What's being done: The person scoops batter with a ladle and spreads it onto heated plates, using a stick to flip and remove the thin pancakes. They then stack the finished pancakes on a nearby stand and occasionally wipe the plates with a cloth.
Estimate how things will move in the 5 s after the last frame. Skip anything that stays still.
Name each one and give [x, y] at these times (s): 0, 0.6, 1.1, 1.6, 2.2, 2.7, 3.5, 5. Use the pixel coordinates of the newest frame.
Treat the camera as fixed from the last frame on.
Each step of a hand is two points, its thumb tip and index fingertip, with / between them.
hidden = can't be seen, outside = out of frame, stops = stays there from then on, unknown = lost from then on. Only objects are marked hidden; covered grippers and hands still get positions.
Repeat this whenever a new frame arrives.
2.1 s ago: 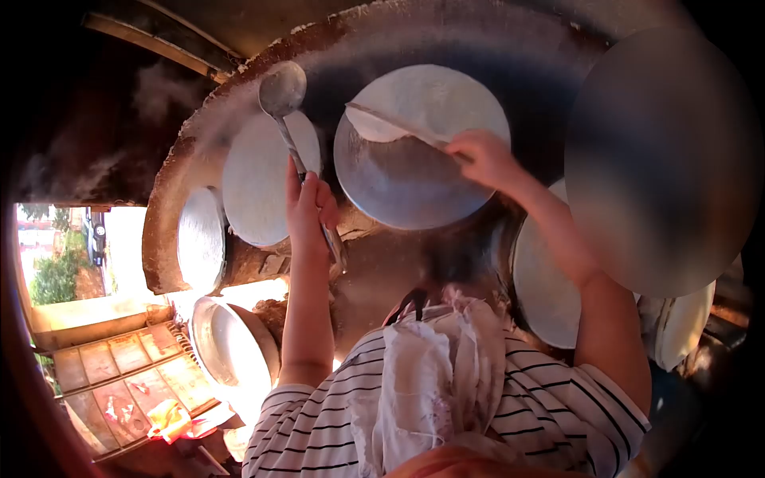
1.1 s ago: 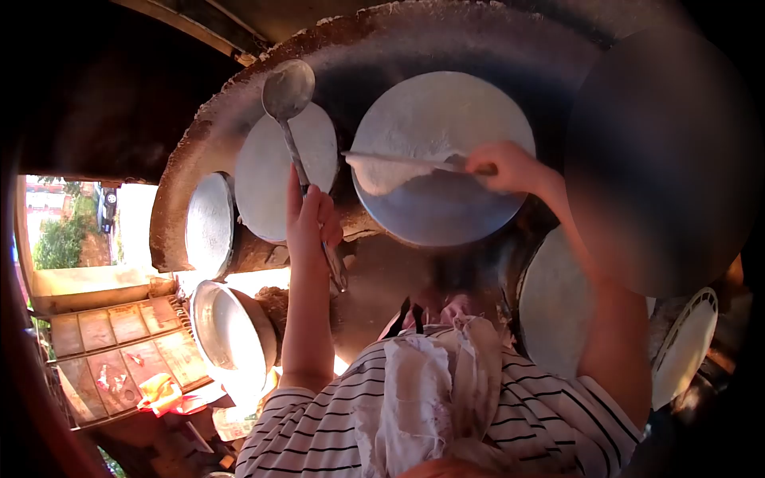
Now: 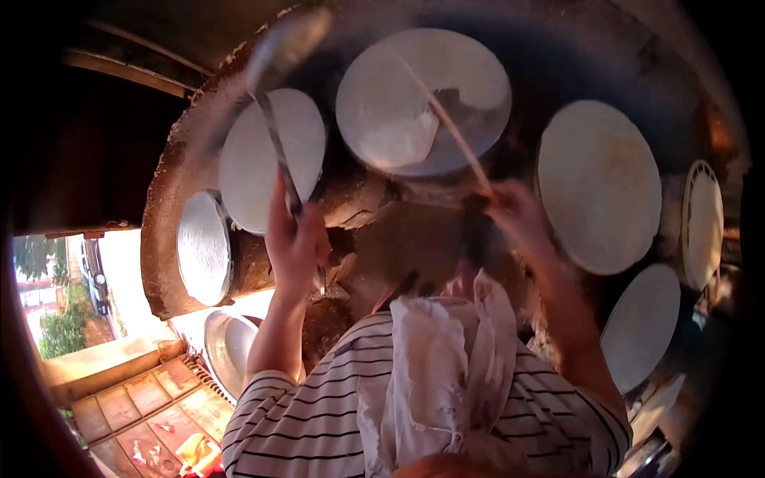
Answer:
metal ladle: [277, 149] [204, 219] [233, 191] [357, 113] [440, 67] [410, 103] [526, 368] [576, 458]
flat wooden spreading stick: [448, 125] [414, 190] [467, 154] [493, 118] [502, 141] [513, 160] [476, 263] outside
left hand: [314, 210]/[286, 169] [228, 256]/[211, 219] [257, 237]/[237, 197] [373, 167]/[354, 124] [421, 84]/[423, 97] [412, 99]/[405, 108] [463, 361]/[520, 388] [569, 454]/[576, 457]
right hand: [487, 208]/[484, 190] [402, 209]/[414, 195] [473, 197]/[476, 183] [509, 162]/[506, 150] [518, 192]/[520, 171] [505, 197]/[507, 178] [474, 316]/[486, 298] [517, 471]/[527, 477]

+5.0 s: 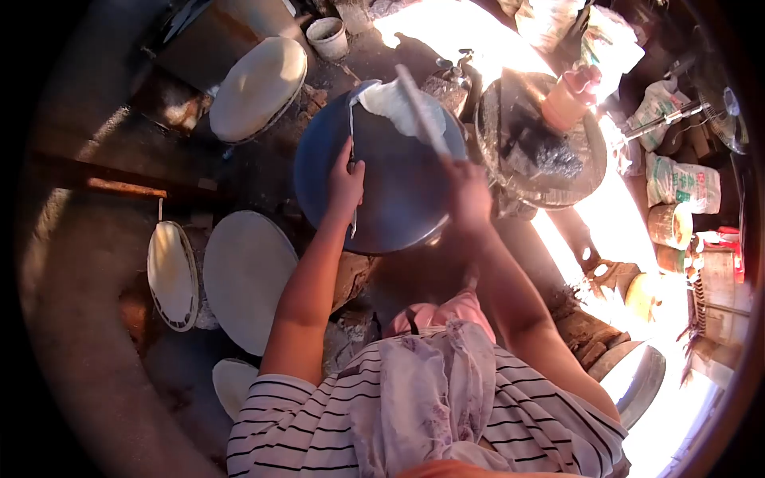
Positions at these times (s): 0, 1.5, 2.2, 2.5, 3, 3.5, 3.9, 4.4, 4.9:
metal ladle: [353, 143] [317, 243] [391, 280] [415, 285] [385, 309] [383, 299] [309, 324] [315, 326] [330, 277]
flat wooden spreading stick: [424, 117] [349, 148] [358, 157] [386, 178] [389, 179] [462, 164] [413, 254] [430, 259] [464, 223]
left hand: [363, 167]/[353, 142] [366, 240]/[331, 239] [432, 275]/[401, 269] [455, 286]/[424, 277] [443, 310]/[412, 307] [434, 319]/[397, 307] [375, 384]/[331, 370] [380, 390]/[341, 375] [412, 318]/[366, 301]
right hand: [453, 189]/[444, 162] [415, 147]/[396, 149] [405, 134]/[394, 137] [421, 130]/[412, 133] [424, 127]/[414, 133] [521, 158]/[506, 162] [440, 287]/[434, 274] [472, 282]/[466, 270] [502, 220]/[493, 219]

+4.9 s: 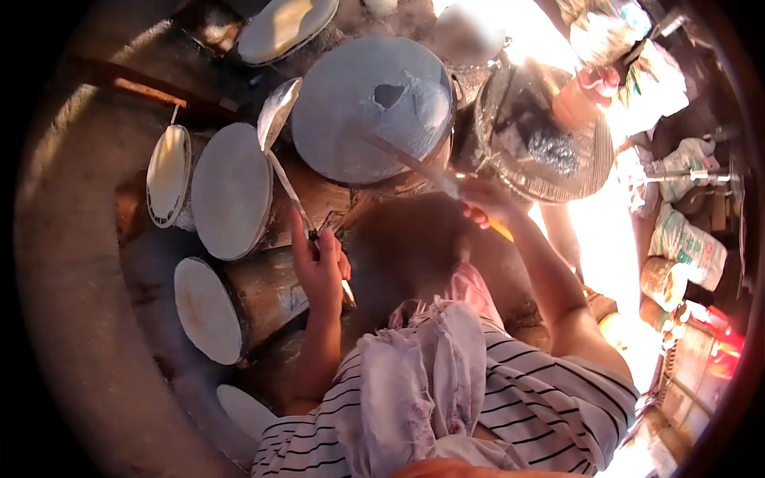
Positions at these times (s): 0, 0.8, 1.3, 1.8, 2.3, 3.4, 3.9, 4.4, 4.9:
metal ladle: [290, 191] [341, 117] [341, 129] [383, 151] [347, 146] [500, 449] stops
flat wooden spreading stick: [428, 174] [469, 94] [442, 118] [416, 143] [437, 105] outside outside outside [185, 413]
thin pale pancake: hidden hidden hidden hidden hidden outside outside outside [236, 457]
left hand: [328, 229]/[296, 203] [376, 127]/[347, 107] [349, 119]/[343, 111] [390, 135]/[386, 143] [341, 141]/[357, 163] outside outside outside [305, 470]/[292, 467]
right hand: [467, 182]/[460, 181] [480, 111]/[468, 96] [480, 112]/[466, 101] [455, 186]/[449, 170] [489, 137]/[476, 126] [379, 462]/[373, 465] outside outside [227, 431]/[222, 424]

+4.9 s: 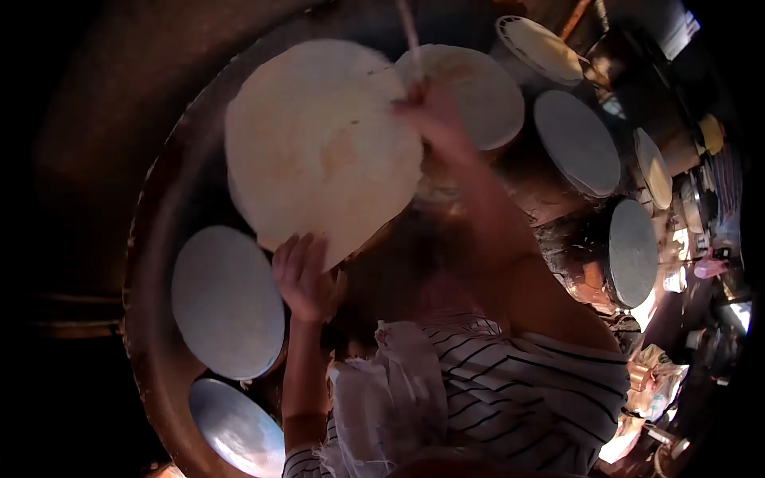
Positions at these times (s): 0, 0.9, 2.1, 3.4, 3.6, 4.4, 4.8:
metal ladle: [355, 463] [355, 463] [355, 463] [355, 463] [355, 463] outside outside
flat wooden spreading stick: [412, 48] [483, 36] [616, 57] [328, 256] [298, 385] outside outside
thin pale pancake: [323, 149] [481, 88] [582, 29] [625, 266] hidden hidden hidden
left hand: [308, 290]/[312, 268] [420, 53]/[417, 55] [556, 39]/[555, 37] outside outside/[317, 474] outside outside
right hand: [365, 129]/[382, 119] [502, 64]/[503, 61] [597, 61]/[596, 59] [429, 260]/[421, 271] [365, 354]/[362, 357] [345, 468]/[341, 471] [372, 477]/[365, 472]

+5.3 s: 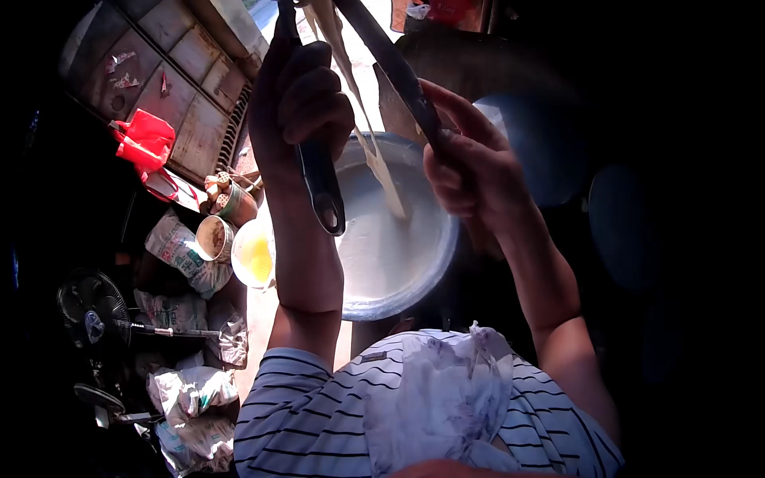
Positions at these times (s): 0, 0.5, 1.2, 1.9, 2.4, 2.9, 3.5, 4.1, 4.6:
metal ladle: [299, 72] [328, 182] [571, 147] [543, 131] [511, 114] [502, 119] [534, 121] [516, 105] [503, 98]
flat wooden spreading stick: [400, 78] [424, 207] [562, 240] [577, 164] [576, 150] [559, 148] [546, 127] [528, 123] [528, 141]
left hand: [280, 36]/[277, 71] [320, 196]/[336, 189] [562, 141]/[550, 153] [536, 140]/[543, 127] [511, 128]/[508, 112] [489, 122]/[481, 136] [522, 130]/[535, 128] [516, 116]/[520, 135] [507, 110]/[509, 110]
right hand: [449, 132]/[418, 86] [446, 245]/[433, 229] [545, 278]/[555, 260] [557, 192]/[566, 182] [569, 183]/[573, 172] [556, 176]/[556, 165] [561, 156]/[556, 146] [558, 150]/[551, 142] [560, 159]/[554, 153]

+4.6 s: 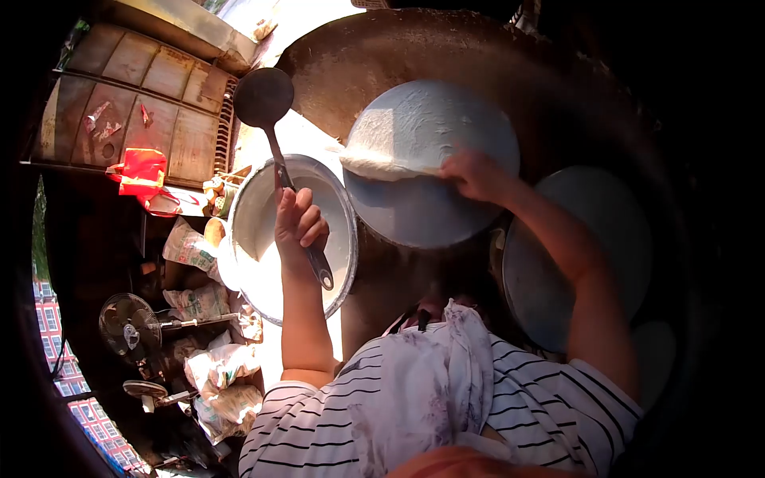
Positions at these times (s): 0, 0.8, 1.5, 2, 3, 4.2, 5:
metal ladle: [283, 173] [314, 174] [202, 262] [202, 247] [401, 218] [402, 468] outside
flat wooden spreading stick: [400, 167] [463, 158] [355, 243] [371, 256] [472, 240] [424, 354] outside
left hand: [284, 193]/[288, 191] [305, 188]/[315, 215] [208, 276]/[199, 247] [218, 277]/[208, 239] [406, 234]/[417, 202] [390, 462]/[358, 458] outside
right hand: [458, 181]/[445, 177] [486, 229]/[485, 209] [348, 272]/[358, 257] [364, 300]/[374, 287] [468, 284]/[477, 270] [419, 389]/[430, 378] outside

